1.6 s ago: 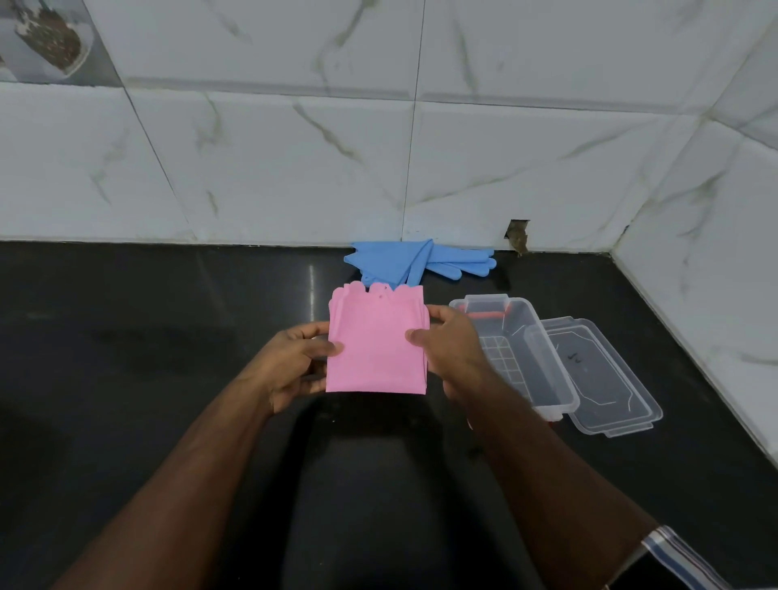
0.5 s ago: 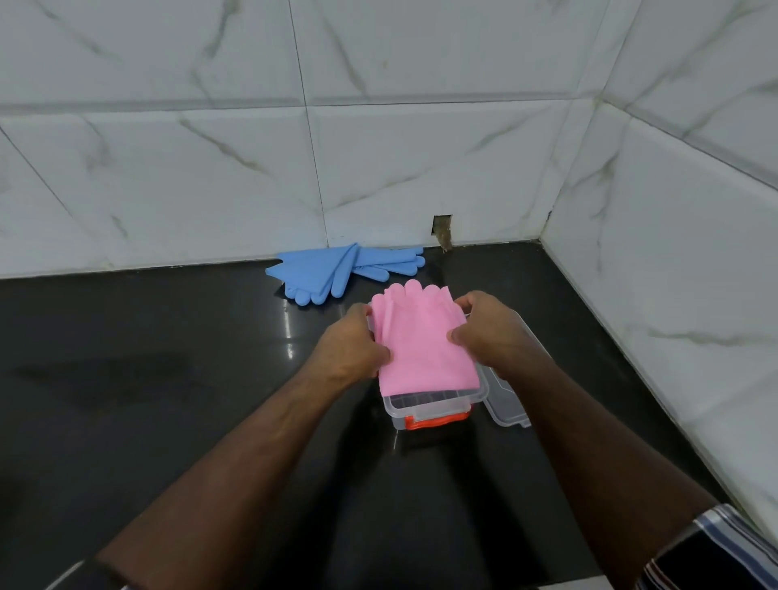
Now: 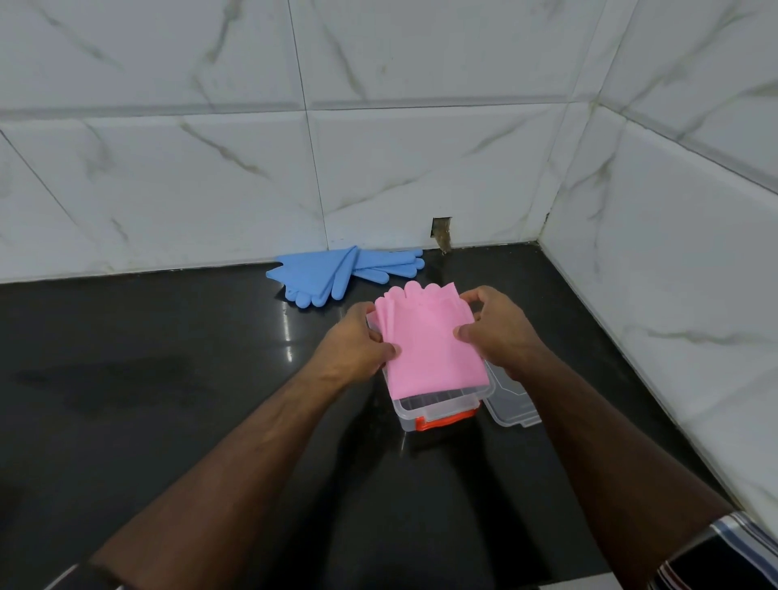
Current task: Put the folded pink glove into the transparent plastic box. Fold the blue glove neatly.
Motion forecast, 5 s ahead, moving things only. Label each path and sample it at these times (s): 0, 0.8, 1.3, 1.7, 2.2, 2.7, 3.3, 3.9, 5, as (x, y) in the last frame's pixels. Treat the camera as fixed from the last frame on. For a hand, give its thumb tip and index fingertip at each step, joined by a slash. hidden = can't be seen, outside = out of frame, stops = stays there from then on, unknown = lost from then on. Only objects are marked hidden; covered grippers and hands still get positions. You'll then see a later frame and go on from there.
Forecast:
folded pink rubber gloves: (429, 342) (431, 356) (436, 363) (436, 363) (437, 362) (431, 367) (466, 361) (476, 357) (476, 357)
transparent plastic box with orange latch: (434, 375) (428, 365) (430, 365) (432, 364) (430, 362) (430, 365) (472, 360) (487, 348) (487, 348)
left hand: (400, 350)/(375, 306) (427, 346)/(431, 299) (422, 371)/(430, 309) (420, 398)/(404, 354) (415, 391)/(410, 337) (407, 388)/(398, 352) (461, 354)/(454, 337) (328, 328)/(326, 324) (298, 291)/(300, 296)
right hand: (455, 331)/(461, 300) (444, 343)/(442, 319) (440, 355)/(427, 325) (464, 387)/(437, 343) (461, 388)/(436, 347) (459, 386)/(433, 352) (497, 378)/(477, 356) (344, 313)/(345, 320) (340, 286)/(346, 279)

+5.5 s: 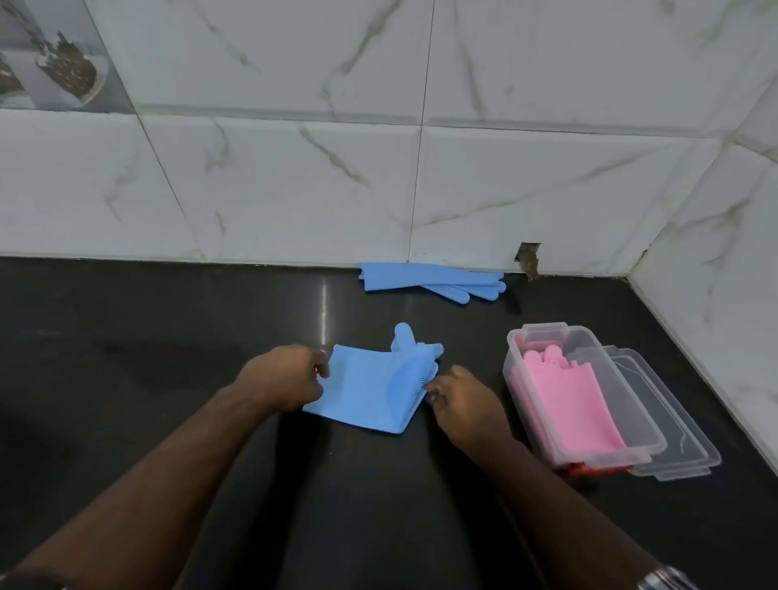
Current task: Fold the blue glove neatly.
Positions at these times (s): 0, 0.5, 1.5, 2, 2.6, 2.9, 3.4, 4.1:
blue rubber glove: (377, 384) (375, 386) (396, 441) (403, 445) (398, 455) stops
blue rubber glove: (432, 280) (432, 280) (432, 280) (432, 280) (432, 280) (427, 275) (434, 269) (410, 336)
left hand: (312, 383)/(326, 380) (336, 422)/(336, 421) (355, 464)/(356, 460) (375, 394)/(379, 399) (388, 297)/(389, 300) (393, 281)/(390, 278) (397, 279)/(390, 269) (364, 355)/(366, 352)
right hand: (437, 391)/(426, 393) (426, 397)/(422, 393) (477, 434)/(472, 417) (492, 408)/(491, 399) (472, 286)/(467, 287) (478, 276)/(476, 272) (472, 240)/(466, 240) (456, 380)/(456, 372)

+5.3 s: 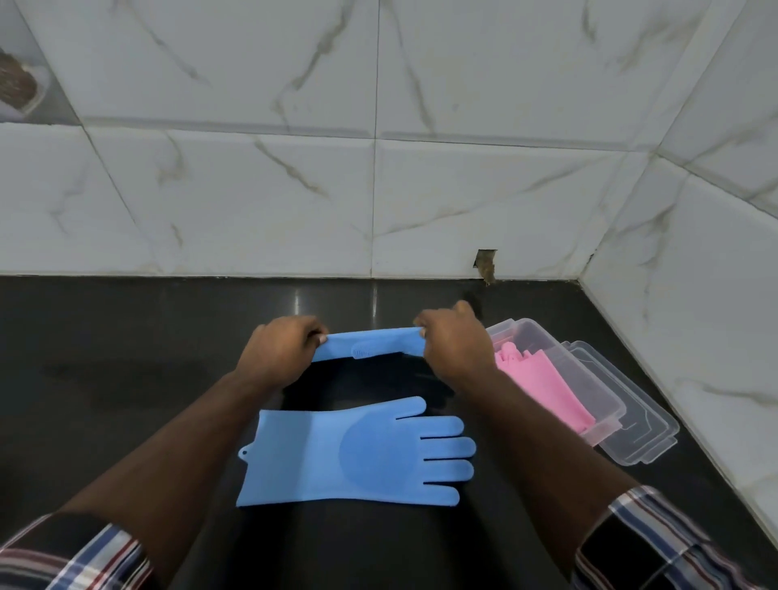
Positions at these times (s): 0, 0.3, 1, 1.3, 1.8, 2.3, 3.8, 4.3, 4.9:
blue rubber glove: (374, 343) (369, 338) (362, 395) (364, 438) (361, 431) (367, 453) (362, 456) (358, 456) (355, 454)
left hand: (318, 334)/(322, 339) (310, 309)/(315, 318) (300, 389)/(307, 393) (309, 472)/(316, 462) (333, 459)/(335, 459) (335, 498)/(342, 486) (255, 423)/(261, 416) (257, 424)/(268, 424) (243, 423)/(265, 421)
right hand: (433, 331)/(419, 321) (433, 295)/(419, 288) (430, 396)/(423, 385) (444, 439)/(443, 432) (402, 460)/(402, 459) (417, 506)/(409, 496) (378, 455)/(377, 460) (305, 416)/(304, 408) (295, 418)/(290, 423)

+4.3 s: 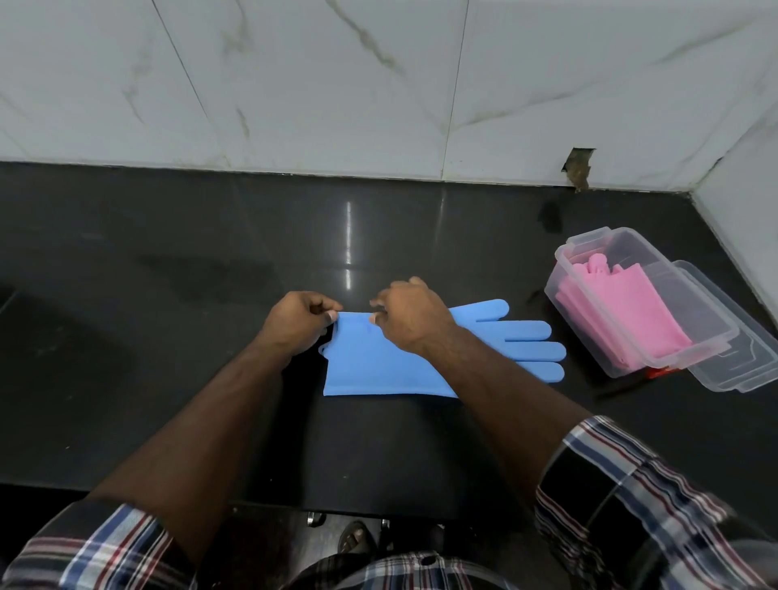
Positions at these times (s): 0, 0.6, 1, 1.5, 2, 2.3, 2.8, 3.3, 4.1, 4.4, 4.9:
blue rubber glove: (425, 362) (423, 358) (425, 362) (437, 358) (430, 359) (428, 357) (433, 354) (455, 330) (469, 355) (476, 355) (482, 353)
blue rubber glove: (425, 353) (423, 350) (423, 353) (437, 347) (430, 352) (429, 350) (434, 346) (452, 323) (465, 346) (472, 344) (477, 341)
left hand: (330, 314)/(340, 315) (318, 311)/(338, 312) (328, 312)/(336, 316) (329, 315)/(332, 314) (328, 319)/(330, 321) (328, 314)/(329, 312) (319, 302)/(338, 308) (352, 298)/(359, 284) (473, 283)/(475, 277) (489, 281)/(492, 273) (490, 275)/(496, 271)
right hand: (376, 310)/(374, 303) (367, 311)/(361, 316) (420, 304)/(413, 290) (379, 373)/(376, 380) (335, 431)/(348, 418) (350, 409)/(339, 403) (348, 383)/(352, 388) (395, 353)/(378, 345) (520, 357)/(517, 346) (537, 357)/(532, 343) (548, 352)/(532, 337)

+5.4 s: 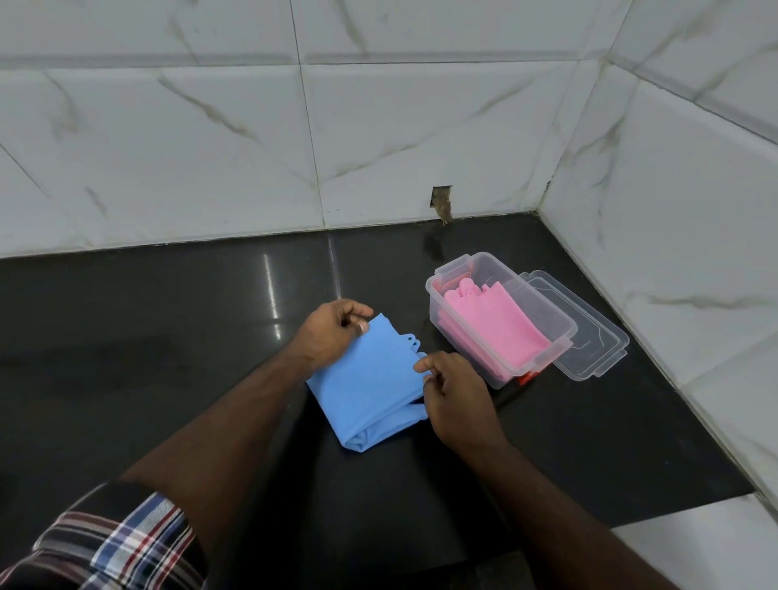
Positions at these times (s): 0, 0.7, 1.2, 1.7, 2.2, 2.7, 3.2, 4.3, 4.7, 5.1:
blue rubber glove: (374, 392) (382, 393) (385, 392) (384, 394) (367, 406) (358, 406) (374, 404) (353, 394) (339, 404) (334, 415)
blue rubber glove: (370, 381) (377, 383) (381, 384) (380, 386) (363, 397) (355, 397) (371, 396) (357, 388) (342, 397) (338, 408)
left hand: (364, 325)/(371, 317) (340, 356)/(338, 345) (341, 360)/(340, 357) (338, 359)/(339, 356) (347, 390)/(339, 369) (352, 401)/(325, 365) (338, 401)/(302, 366) (341, 339)/(341, 323) (314, 352)/(302, 356) (308, 362)/(303, 362)
right hand: (432, 380)/(417, 369) (440, 378)/(429, 369) (357, 451)/(364, 449) (362, 458)/(378, 475) (365, 379)/(355, 357) (366, 382)/(363, 347) (367, 346)/(352, 321) (392, 361)/(400, 365) (374, 385)/(389, 387) (369, 395)/(381, 393)

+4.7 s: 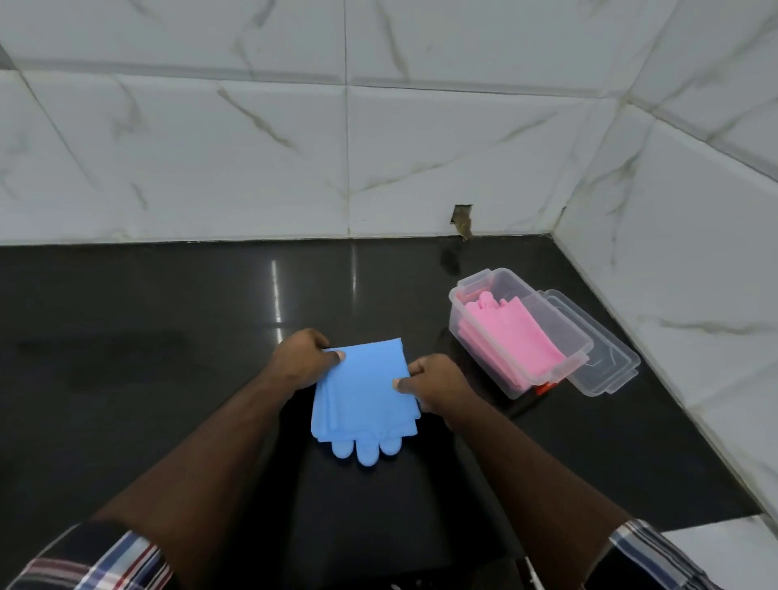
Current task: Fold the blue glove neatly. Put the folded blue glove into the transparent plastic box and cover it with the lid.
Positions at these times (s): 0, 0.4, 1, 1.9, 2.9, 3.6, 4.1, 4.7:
blue rubber glove: (362, 403) (358, 413) (367, 414) (428, 358) (524, 322) (527, 321) (529, 329) (525, 333)
blue rubber glove: (366, 397) (361, 407) (369, 407) (428, 349) (524, 315) (531, 315) (532, 322) (529, 328)
left hand: (341, 352)/(329, 355) (335, 361)/(330, 361) (337, 358)/(339, 359) (387, 336)/(387, 336) (499, 306)/(481, 291) (488, 289)/(478, 274) (516, 304)/(536, 281) (514, 308)/(523, 296)
right hand: (398, 387)/(411, 390) (392, 396)/(403, 395) (394, 374)/(390, 373) (454, 318)/(455, 298) (542, 286)/(530, 272) (556, 278)/(550, 262) (565, 307)/(559, 294) (560, 308)/(550, 302)

